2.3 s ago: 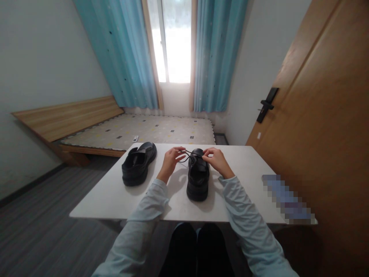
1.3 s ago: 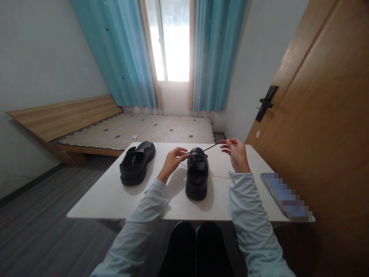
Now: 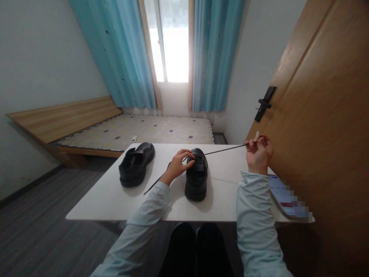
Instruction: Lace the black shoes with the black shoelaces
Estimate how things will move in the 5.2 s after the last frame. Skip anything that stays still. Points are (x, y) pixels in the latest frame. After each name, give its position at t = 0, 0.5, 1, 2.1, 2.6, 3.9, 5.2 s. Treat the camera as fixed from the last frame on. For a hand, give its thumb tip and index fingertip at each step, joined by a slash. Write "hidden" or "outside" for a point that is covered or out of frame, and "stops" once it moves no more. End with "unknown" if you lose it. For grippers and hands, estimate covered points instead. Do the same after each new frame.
black shoelace: (203, 155) (203, 156) (203, 156) (203, 156) (203, 156) (196, 154) (192, 156)
left hand: (193, 161)/(194, 159) (193, 161)/(198, 160) (201, 160)/(203, 158) (201, 160)/(203, 158) (202, 160)/(203, 159) (181, 139)/(181, 141) (182, 144)/(184, 146)
right hand: (259, 135)/(261, 136) (225, 144)/(229, 146) (212, 159)/(210, 155) (208, 161)/(206, 158) (206, 160)/(206, 156) (205, 156)/(206, 155) (202, 156)/(203, 158)

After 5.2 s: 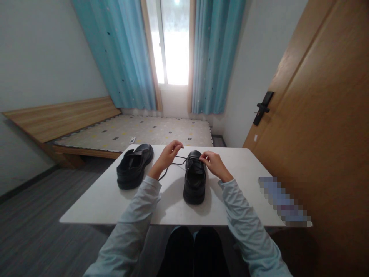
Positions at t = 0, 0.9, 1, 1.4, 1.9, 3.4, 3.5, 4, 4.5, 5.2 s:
black shoelace: (190, 158) (190, 158) (190, 159) (190, 159) (191, 158) (191, 160) (191, 160) (189, 158) (188, 157) (191, 149)
left hand: (181, 146)/(182, 148) (188, 162)/(187, 160) (188, 163)/(187, 160) (189, 163)/(187, 161) (189, 158)/(189, 157) (185, 161)/(185, 158) (185, 163)/(185, 159) (183, 159)/(183, 159) (186, 156)/(185, 155) (180, 153)/(179, 150)
right hand: (201, 159)/(201, 161) (192, 164)/(191, 163) (192, 164)/(191, 163) (191, 163)/(190, 164) (194, 165)/(195, 166) (197, 166)/(199, 167) (196, 169)/(197, 170) (193, 162)/(193, 162) (189, 158)/(185, 153) (200, 142)/(201, 144)

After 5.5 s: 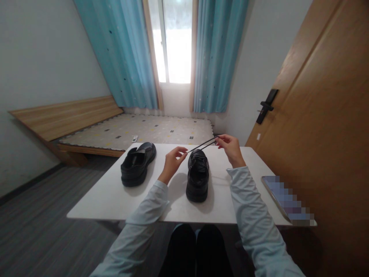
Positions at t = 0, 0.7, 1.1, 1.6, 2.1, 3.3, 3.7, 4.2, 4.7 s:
black shoelace: (199, 148) (205, 152) (205, 152) (204, 156) stops
left hand: (187, 153)/(187, 151) (195, 161)/(198, 158) (197, 162)/(199, 159) (197, 162)/(200, 159) (197, 161)/(200, 159) (197, 161)/(199, 159) (197, 158)/(199, 156) (199, 156)/(199, 156) (200, 158)/(201, 159)
right hand: (215, 138)/(216, 139) (237, 145)/(235, 140) (223, 148)/(224, 137) (211, 152)/(213, 147) (207, 158)/(207, 156) (208, 162)/(209, 161) (209, 162)/(207, 161) (206, 162)/(208, 161) (206, 161)/(208, 159)

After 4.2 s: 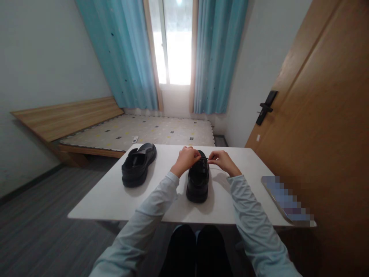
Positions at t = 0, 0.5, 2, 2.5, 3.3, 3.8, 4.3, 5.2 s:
black shoelace: (204, 159) (204, 159) (203, 156) (198, 155) (193, 154) (191, 156) (193, 157) (196, 157)
left hand: (199, 157)/(199, 157) (200, 159)/(201, 159) (198, 153)/(200, 153) (189, 145)/(189, 146) (163, 133)/(164, 135) (164, 135)/(162, 137) (188, 155)/(188, 155) (196, 156)/(197, 155)
right hand: (206, 163)/(208, 161) (206, 162)/(208, 160) (207, 155)/(209, 155) (209, 155)/(209, 154) (207, 157)/(208, 157) (200, 161)/(198, 160) (198, 163)/(198, 162) (201, 159)/(202, 160)

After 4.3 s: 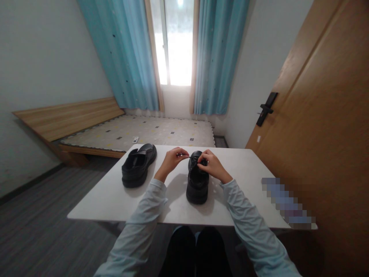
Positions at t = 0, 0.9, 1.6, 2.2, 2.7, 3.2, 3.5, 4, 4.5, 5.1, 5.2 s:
left hand: (189, 156)/(188, 156) (196, 157)/(197, 156) (200, 157)/(202, 156) (199, 160)/(200, 160) (201, 160)/(202, 160) (190, 142)/(188, 141) (172, 134)/(170, 133) (189, 158)/(190, 159) (192, 161)/(193, 161) stops

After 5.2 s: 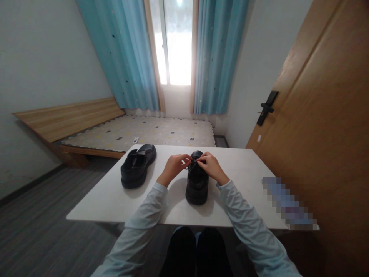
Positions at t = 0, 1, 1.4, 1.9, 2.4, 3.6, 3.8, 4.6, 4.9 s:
black shoelace: (194, 161) (194, 161) (201, 157) (203, 157) (203, 160) (200, 163) (200, 163) (197, 163) (196, 163)
left hand: (190, 162)/(191, 160) (191, 162)/(192, 158) (197, 168)/(199, 158) stops
right hand: (197, 161)/(195, 162) (199, 161)/(198, 162) (209, 151)/(210, 153) (223, 144)/(224, 146) (217, 148)/(219, 150) (206, 163)/(204, 164) (205, 164)/(201, 163) (201, 167)/(199, 168) (196, 171)/(194, 174)

